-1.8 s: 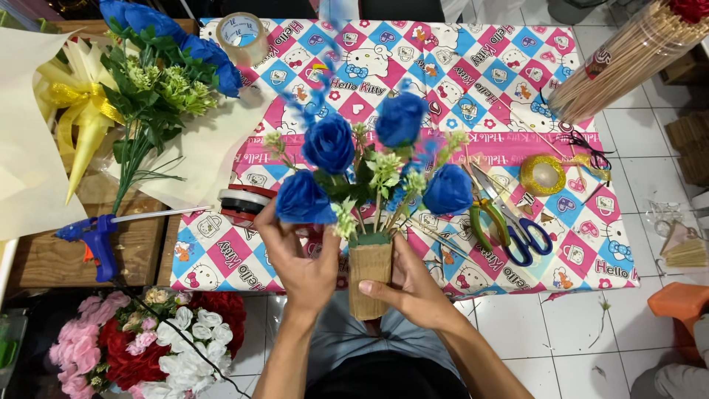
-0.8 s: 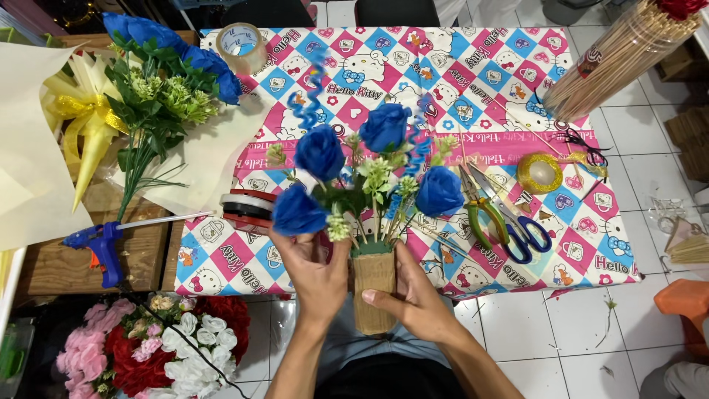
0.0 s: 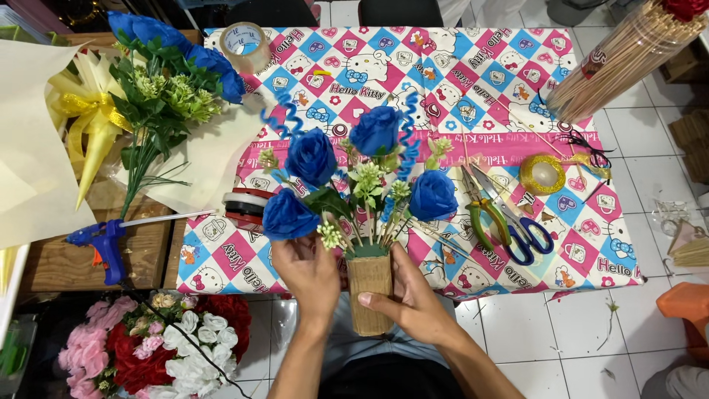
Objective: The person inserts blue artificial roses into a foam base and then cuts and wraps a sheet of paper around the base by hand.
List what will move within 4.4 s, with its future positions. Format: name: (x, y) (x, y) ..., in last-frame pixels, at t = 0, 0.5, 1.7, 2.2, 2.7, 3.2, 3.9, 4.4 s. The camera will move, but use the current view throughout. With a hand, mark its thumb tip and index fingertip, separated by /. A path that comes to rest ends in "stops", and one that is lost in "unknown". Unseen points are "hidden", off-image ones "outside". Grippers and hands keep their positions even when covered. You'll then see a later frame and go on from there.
blue rose arrangement in cardboard-wrapped foam base: (368, 250) (362, 258) (373, 250) (377, 252) (378, 255) (377, 256) (387, 255) (387, 262)
blue spiral pipe cleaner on a skewer: (292, 122) (292, 123) (305, 107) (313, 118) (317, 126) (302, 127) (334, 128) (312, 144)
left hand: (330, 225)/(303, 203) (316, 222)/(300, 202) (348, 234)/(345, 230) (349, 238)/(346, 246) (352, 245)/(354, 235) (346, 232)/(346, 224) (363, 244)/(369, 242) (317, 238)/(260, 179)
right hand: (360, 298)/(367, 263) (356, 306)/(362, 266) (362, 298)/(370, 263) (363, 295)/(378, 270) (364, 296)/(384, 277) (367, 300)/(377, 270) (374, 296)/(382, 260) (377, 299)/(386, 260)

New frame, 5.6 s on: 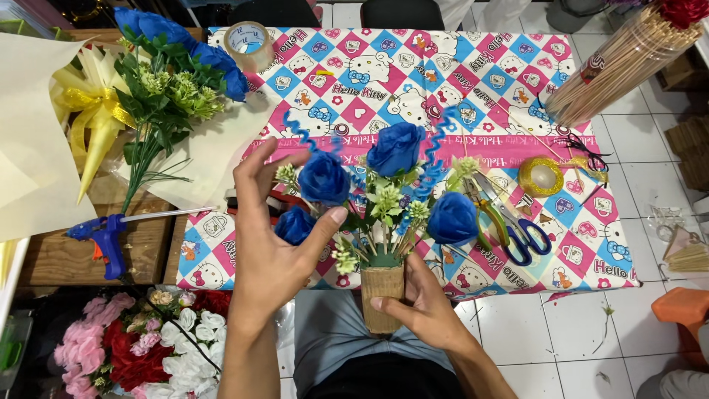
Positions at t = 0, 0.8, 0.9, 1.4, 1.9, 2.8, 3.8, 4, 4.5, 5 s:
blue rose arrangement in cardboard-wrapped foam base: (382, 259) (386, 265) (393, 258) (385, 262) (392, 241) (324, 242) (354, 247) (353, 249) (355, 251) (358, 251)
blue spiral pipe cleaner on a skewer: (306, 139) (292, 155) (321, 143) (305, 145) (341, 107) (227, 119) (269, 114) (278, 124) (282, 124) (291, 124)
blue spiral pipe cleaner on a skewer: hidden hidden hidden hidden hidden hidden (509, 73) (516, 75) (529, 82) (520, 83)
left hand: (338, 207)/(276, 145) (307, 269)/(302, 202) (310, 236)/(307, 207) (294, 190)/(308, 167) (368, 258)/(351, 222) (332, 263)/(322, 255) (356, 269)/(349, 265) (354, 270)/(348, 274) (356, 272)/(352, 271) (359, 272)/(354, 272)
right hand: (374, 299)/(381, 262) (378, 308)/(383, 273) (382, 302)/(393, 275) (378, 301)/(385, 267) (380, 281)/(392, 244) (441, 212)/(446, 215) (420, 189)/(419, 180) (414, 191)/(417, 186) (416, 195)/(425, 192) (416, 198)/(426, 208)

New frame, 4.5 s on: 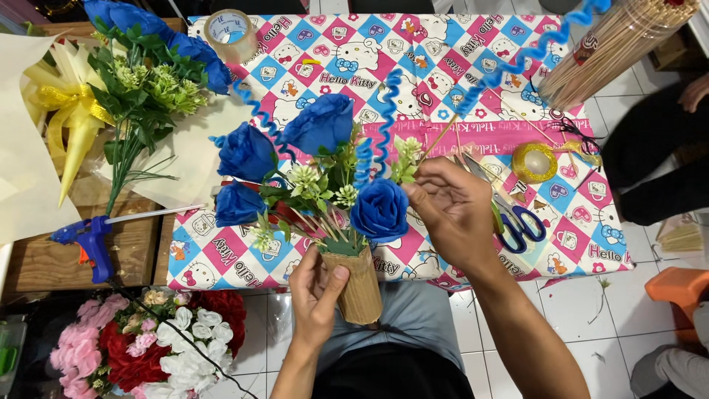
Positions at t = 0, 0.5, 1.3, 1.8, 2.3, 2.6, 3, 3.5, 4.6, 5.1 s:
blue rose arrangement in cardboard-wrapped foam base: (343, 246) (347, 246) (346, 248) (348, 251) (347, 249) (352, 252) (356, 253) (361, 250) stops
blue spiral pipe cleaner on a skewer: (263, 116) (271, 117) (256, 118) (290, 124) (289, 122) (275, 128) (276, 130) (285, 108) (280, 112) (283, 94)
blue spiral pipe cleaner on a skewer: (516, 64) (506, 66) (508, 101) (496, 96) (615, 27) (539, 65) (510, 76) (510, 121) (487, 141) (491, 130)
left hand: (345, 267)/(341, 266) (348, 268)/(343, 267) (346, 268)/(345, 260) (349, 270)/(349, 263) (346, 267)/(342, 273) (347, 270)/(349, 262) (353, 272)/(353, 252) (361, 270)/(357, 260) (362, 270)/(354, 246) (367, 265)/(356, 265)
right hand: (403, 187)/(412, 184) (403, 190)/(414, 199) (400, 204)/(400, 209) (404, 207)/(396, 210) (457, 152)/(454, 148) (421, 187)/(418, 180) (413, 194)/(421, 208) (403, 226)/(421, 247) (392, 230)/(403, 235) (400, 224)/(423, 231)

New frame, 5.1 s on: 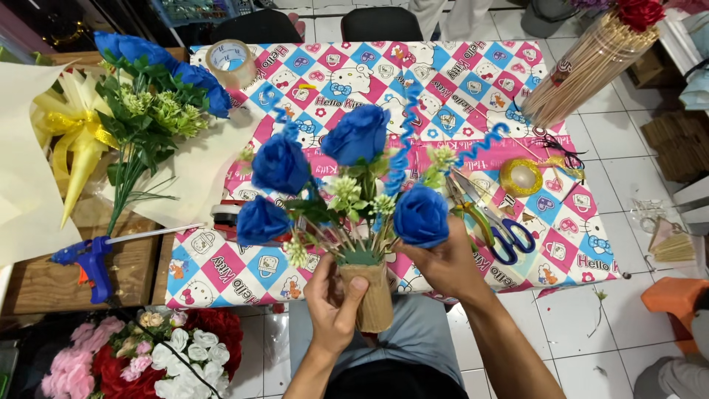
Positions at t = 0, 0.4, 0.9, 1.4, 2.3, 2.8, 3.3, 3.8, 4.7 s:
blue rose arrangement in cardboard-wrapped foam base: (361, 258) (364, 259) (357, 253) (382, 220) (393, 233) (395, 238) (388, 243) (388, 258) (387, 260)
blue spiral pipe cleaner on a skewer: (282, 117) (289, 125) (269, 127) (284, 89) (293, 112) (305, 99) (284, 111) (271, 133) (272, 135)
blue spiral pipe cleaner on a skewer: (476, 147) (469, 133) (450, 130) (460, 88) (476, 96) (491, 97) (478, 100) (498, 108) (490, 111)
blue spiral pipe cleaner on a skewer: hidden hidden hidden hidden hidden (188, 169) (155, 149) (122, 172) (147, 164)
left hand: (364, 277)/(353, 278) (365, 281)/(359, 258) (360, 274)/(352, 258) (335, 233)/(354, 228) (342, 270)/(332, 251) (304, 226)/(307, 225) (292, 220)/(288, 217) (292, 237)/(283, 232) (296, 237)/(288, 230)
right hand: (395, 236)/(417, 243) (447, 172)/(448, 188) (441, 200)/(428, 180) (384, 280)/(378, 242) (399, 285)/(393, 249) (398, 289)/(393, 249) (392, 295)/(384, 255) (389, 303)/(380, 262) (389, 304)/(381, 261)

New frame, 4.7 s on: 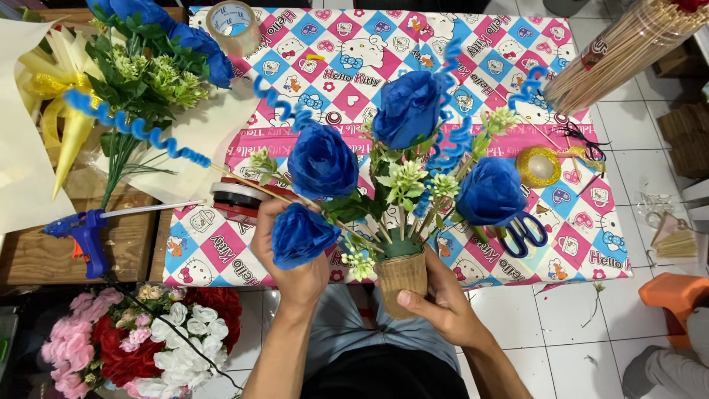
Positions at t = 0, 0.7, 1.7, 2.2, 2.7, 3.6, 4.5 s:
blue rose arrangement in cardboard-wrapped foam base: (399, 248) (397, 248) (398, 243) (400, 244) (396, 243) (389, 243) (355, 209)
blue spiral pipe cleaner on a skewer: (281, 107) (296, 105) (313, 97) (305, 111) (297, 111) (287, 107) (263, 85)
blue spiral pipe cleaner on a skewer: (525, 91) (502, 101) (509, 111) (497, 106) (491, 106) (511, 115) (417, 89)
blue spiral pipe cleaner on a skewer: (144, 133) (211, 132) (241, 147) (255, 165) (252, 165) (255, 156) (235, 134)
blue-handled scissors: (510, 218) (510, 218) (510, 218) (510, 218) (510, 218) (510, 218) (533, 218)
green-handled pliers: (495, 210) (495, 210) (495, 210) (495, 210) (495, 210) (495, 210) (492, 188)
left hand: (305, 220)/(296, 212) (338, 230)/(342, 228) (350, 233)/(347, 227) (358, 238)/(357, 236) (348, 230)/(347, 225) (347, 236)/(351, 227) (367, 232)/(363, 220)
right hand: (399, 294)/(392, 249) (398, 293)/(389, 253) (398, 284)/(390, 248) (397, 287)/(386, 257) (394, 287)/(388, 253) (386, 288)/(382, 252) (448, 207)/(476, 174)

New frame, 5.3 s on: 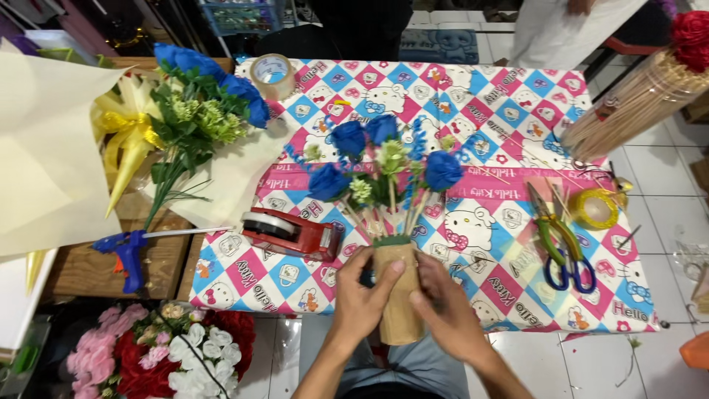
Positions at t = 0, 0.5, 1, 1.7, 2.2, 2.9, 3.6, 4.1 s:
blue rose arrangement in cardboard-wrapped foam base: (392, 241) (415, 208) (424, 212) stops
blue spiral pipe cleaner on a skewer: (299, 158) (340, 152) hidden hidden hidden hidden hidden hidden
cream sheet of paper: (227, 181) (227, 181) (219, 137) (335, 183) (374, 220) (343, 250) (350, 247) (347, 240)
blue-handled scissors: (562, 246) (562, 246) (562, 246) (562, 246) (562, 246) (560, 254) (572, 330) (467, 398)
bunch of blue roses with green leafy stems: (199, 113) (199, 113) (195, 101) (209, 125) stops
left hand: (398, 262)/(393, 255) (287, 178)/(278, 183) (240, 156)/(229, 167) (256, 172)/(258, 172) (330, 312)/(352, 267) (370, 292)/(370, 294) (373, 285)/(373, 283) (372, 267)/(379, 276)
right hand: (415, 287)/(416, 250) (423, 242)/(428, 237) (443, 262)/(447, 245) (433, 283)/(378, 225) (397, 239)/(418, 204) (557, 280)/(580, 286) (574, 372)/(589, 388) outside

